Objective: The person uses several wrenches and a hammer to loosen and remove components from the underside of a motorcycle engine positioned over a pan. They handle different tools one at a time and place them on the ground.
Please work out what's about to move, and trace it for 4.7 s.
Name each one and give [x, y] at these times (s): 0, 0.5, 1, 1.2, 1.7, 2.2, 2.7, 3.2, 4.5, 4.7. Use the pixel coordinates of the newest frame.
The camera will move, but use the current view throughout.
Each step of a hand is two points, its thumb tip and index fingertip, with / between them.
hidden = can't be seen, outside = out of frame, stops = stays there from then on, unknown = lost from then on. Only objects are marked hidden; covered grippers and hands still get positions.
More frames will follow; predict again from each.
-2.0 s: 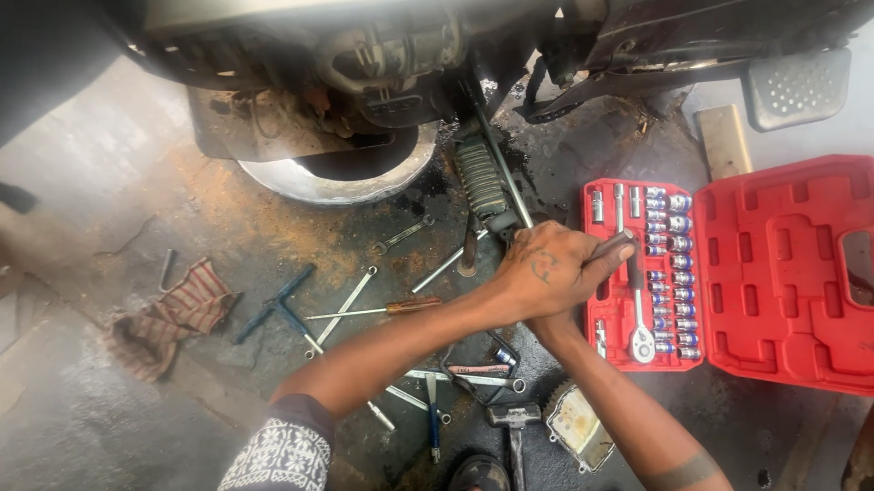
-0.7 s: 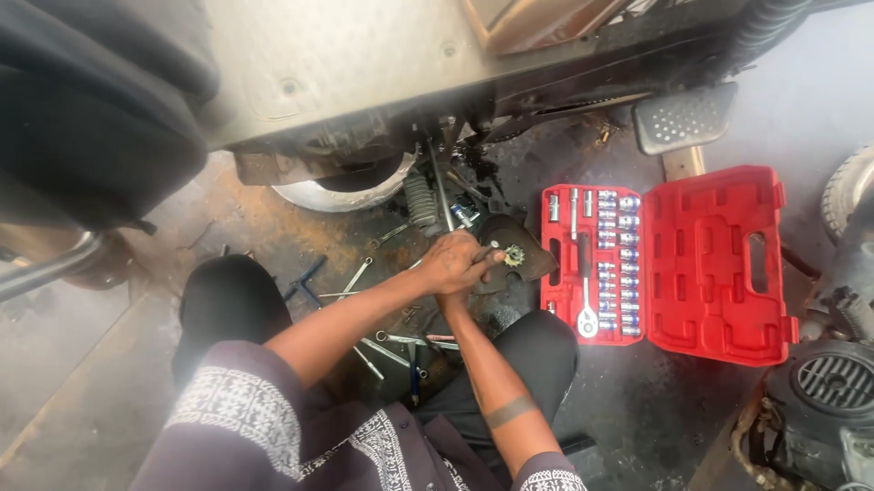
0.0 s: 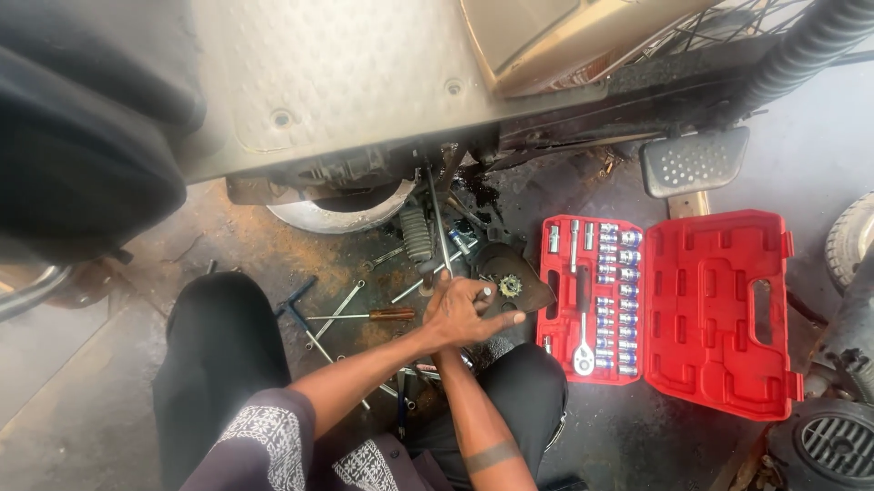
long silver T-handle socket wrench: [442, 239] [446, 229] [497, 248] [491, 246] [383, 261] [443, 336] [396, 401] [432, 414] stops
steel sledge hammer with dark handle: [471, 466] [471, 466] [471, 466] [471, 466] [471, 466] [471, 466] [471, 466] outside [441, 290] [457, 280]
left hand: [518, 318]/[472, 315] [522, 318]/[484, 307] [531, 330]/[488, 325] [529, 333]/[480, 326] [467, 277]/[463, 308] [445, 287]/[418, 281] [443, 271]/[425, 245] [441, 279]/[430, 260] [461, 268]/[453, 288] [473, 269]/[464, 291]
right hand: [438, 276]/[434, 282] [434, 291]/[439, 287] [477, 298]/[465, 292] [481, 301]/[471, 297] [462, 280]/[463, 283] [528, 339]/[504, 341] [470, 412]/[460, 415] outside [434, 360]/[465, 322] [432, 355]/[456, 329]

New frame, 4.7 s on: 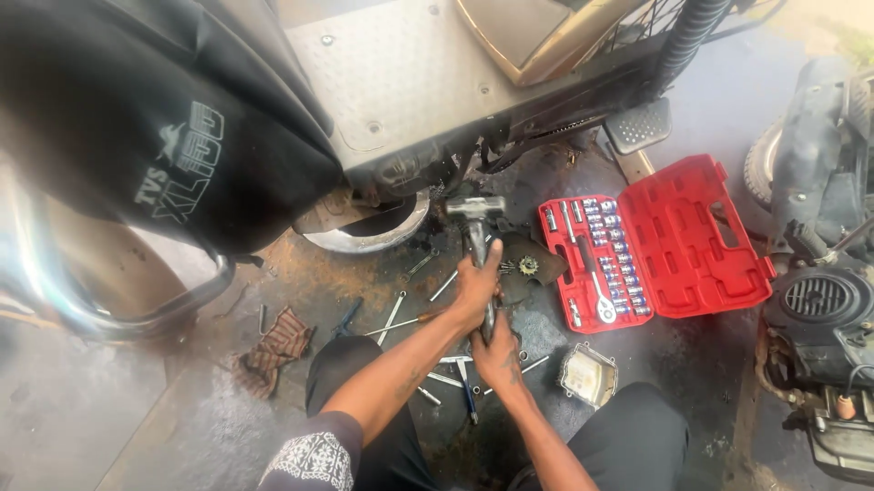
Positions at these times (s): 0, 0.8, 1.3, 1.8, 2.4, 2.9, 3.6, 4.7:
steel sledge hammer with dark handle: [482, 259] [460, 247] [500, 198] [466, 210] [490, 272] [494, 280] [547, 296] [492, 272]
left hand: [498, 245]/[492, 266] [478, 238]/[472, 260] [516, 210]/[514, 197] [554, 257]/[539, 245] [509, 275]/[497, 291] [472, 232]/[458, 247] [469, 202]/[464, 211] [471, 226]/[484, 233]
right hand: [475, 326]/[491, 300] [458, 313]/[470, 296] [472, 287]/[483, 268] [506, 298]/[517, 284] [478, 338]/[485, 328] [480, 335]/[493, 329] [508, 326]/[515, 329] [476, 328]/[489, 320]

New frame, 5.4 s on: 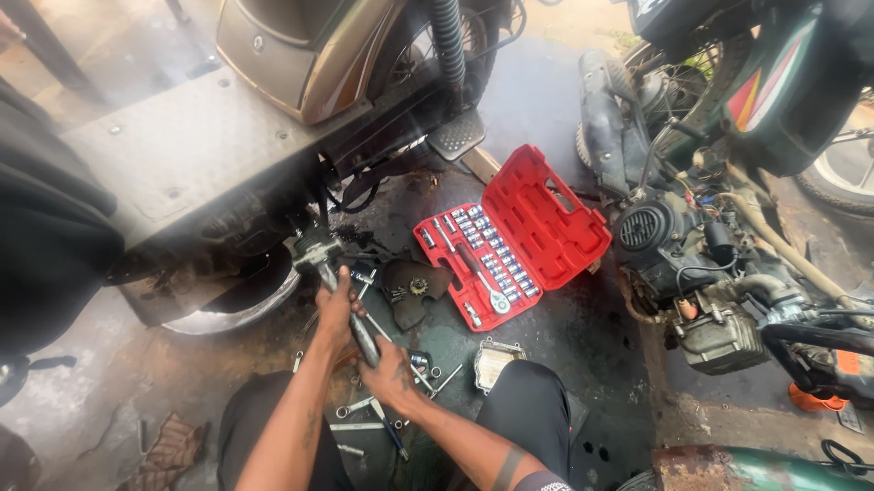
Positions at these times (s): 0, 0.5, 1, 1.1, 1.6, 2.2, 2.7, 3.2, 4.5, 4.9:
steel sledge hammer with dark handle: [344, 300] [329, 304] [343, 283] [343, 287] [343, 279] [378, 239] [339, 295] [331, 294] [382, 266] [409, 353]
left hand: [345, 269]/[345, 285] [332, 277]/[332, 287] [357, 272]/[356, 288] [360, 273]/[357, 289] [362, 274]/[360, 286] [391, 254]/[392, 244] [391, 276]/[378, 278] [350, 287]/[358, 308] [394, 276]/[391, 287] [401, 343]/[394, 345]
right hand: [359, 361]/[369, 351] [350, 362]/[364, 350] [355, 347]/[369, 320] [356, 349]/[368, 334] [355, 344]/[362, 337] [375, 319]/[379, 306] [375, 343]/[380, 334] [349, 361]/[357, 340] [371, 341]/[381, 329] [381, 398]/[387, 395]

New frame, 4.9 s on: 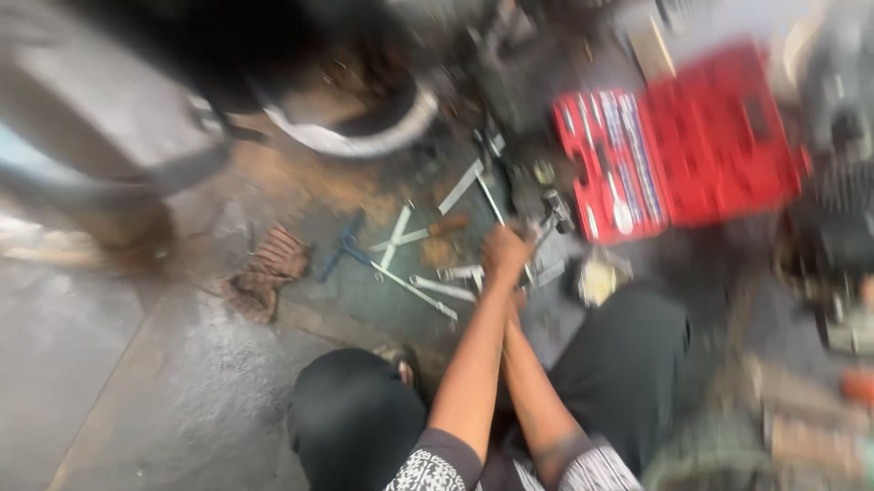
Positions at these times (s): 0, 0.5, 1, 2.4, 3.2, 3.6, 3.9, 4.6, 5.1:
long silver T-handle socket wrench: [496, 213] [496, 213] [541, 286] [612, 172] [578, 166] [576, 160] [570, 154] [524, 176] [506, 165]
steel sledge hammer with dark handle: [537, 243] [580, 341] stops
left hand: [534, 230]/[520, 230] [526, 271]/[526, 283] [514, 255]/[508, 262] [501, 169]/[476, 124] [515, 159]/[486, 116] [513, 160]/[484, 119] [507, 160]/[480, 120] [489, 160]/[465, 118] [557, 194]/[542, 163]
right hand: [496, 278]/[497, 276] [541, 307]/[546, 305] [543, 293]/[550, 276] [558, 201]/[552, 208] [545, 177]/[537, 183] [543, 169]/[548, 183] [549, 154]/[555, 168] [506, 172]/[499, 182] [498, 166]/[485, 166]

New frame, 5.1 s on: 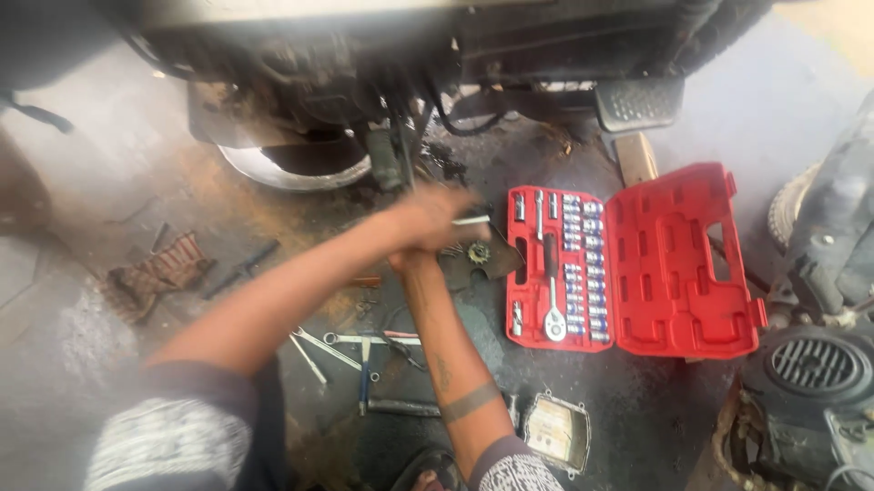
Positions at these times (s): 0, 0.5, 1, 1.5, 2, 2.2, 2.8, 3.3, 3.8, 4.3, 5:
long silver T-handle socket wrench: [408, 177] [427, 212] [460, 233] [469, 227] [467, 230] [463, 229] [466, 232] [460, 233] [452, 235] [462, 227] [461, 227]
steel sledge hammer with dark handle: [434, 411] [434, 411] [434, 411] [498, 421] [472, 331] [452, 337] [465, 339] [465, 336] [461, 346] [456, 342] [483, 456]
left hand: [469, 234]/[467, 202] [454, 234]/[445, 222] [436, 224]/[472, 214] [442, 214]/[473, 212] [442, 221]/[470, 218] [444, 222]/[465, 220] [450, 229]/[467, 222] [442, 225]/[458, 222] [439, 231]/[448, 227] [449, 228]/[459, 222] [443, 218]/[452, 216]
right hand: [429, 197]/[414, 192] [463, 220]/[439, 205] [462, 373]/[476, 379] [514, 393]/[512, 397] [483, 313]/[472, 319] [454, 323]/[450, 312] [475, 329]/[461, 321] [476, 329]/[455, 318] [469, 346]/[442, 329] [461, 326]/[445, 314] [534, 359]/[537, 372]

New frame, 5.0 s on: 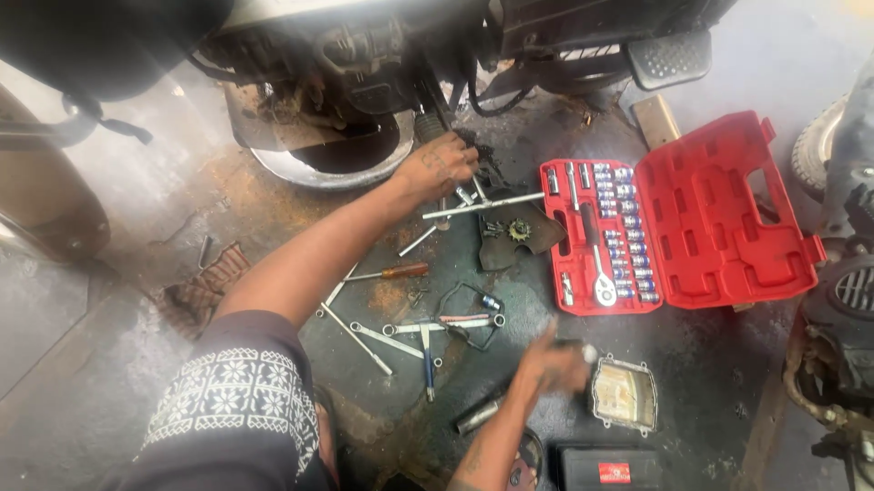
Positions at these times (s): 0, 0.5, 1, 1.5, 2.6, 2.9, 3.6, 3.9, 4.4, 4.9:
long silver T-handle socket wrench: [474, 179] [471, 179] [461, 169] [459, 154] [466, 172] [462, 163] [449, 141] [457, 142] [447, 143] [461, 122]
steel sledge hammer with dark handle: [526, 389] [511, 378] stops
left hand: [455, 172]/[463, 168] [452, 188]/[482, 167] [464, 195]/[487, 159] [558, 197]/[520, 194] [555, 216]/[521, 217] [549, 211]/[516, 214] [532, 157]/[500, 161] [532, 159]/[494, 162] [526, 174]/[482, 178] [465, 158]/[458, 177]
right hand: [562, 305]/[565, 319] [489, 183]/[476, 190] [458, 178]/[455, 182] [488, 230]/[495, 220] [468, 235]/[470, 219] [470, 233]/[471, 215] [489, 182]/[484, 159] [478, 185]/[483, 167] [461, 217]/[474, 202] [477, 155]/[483, 143]

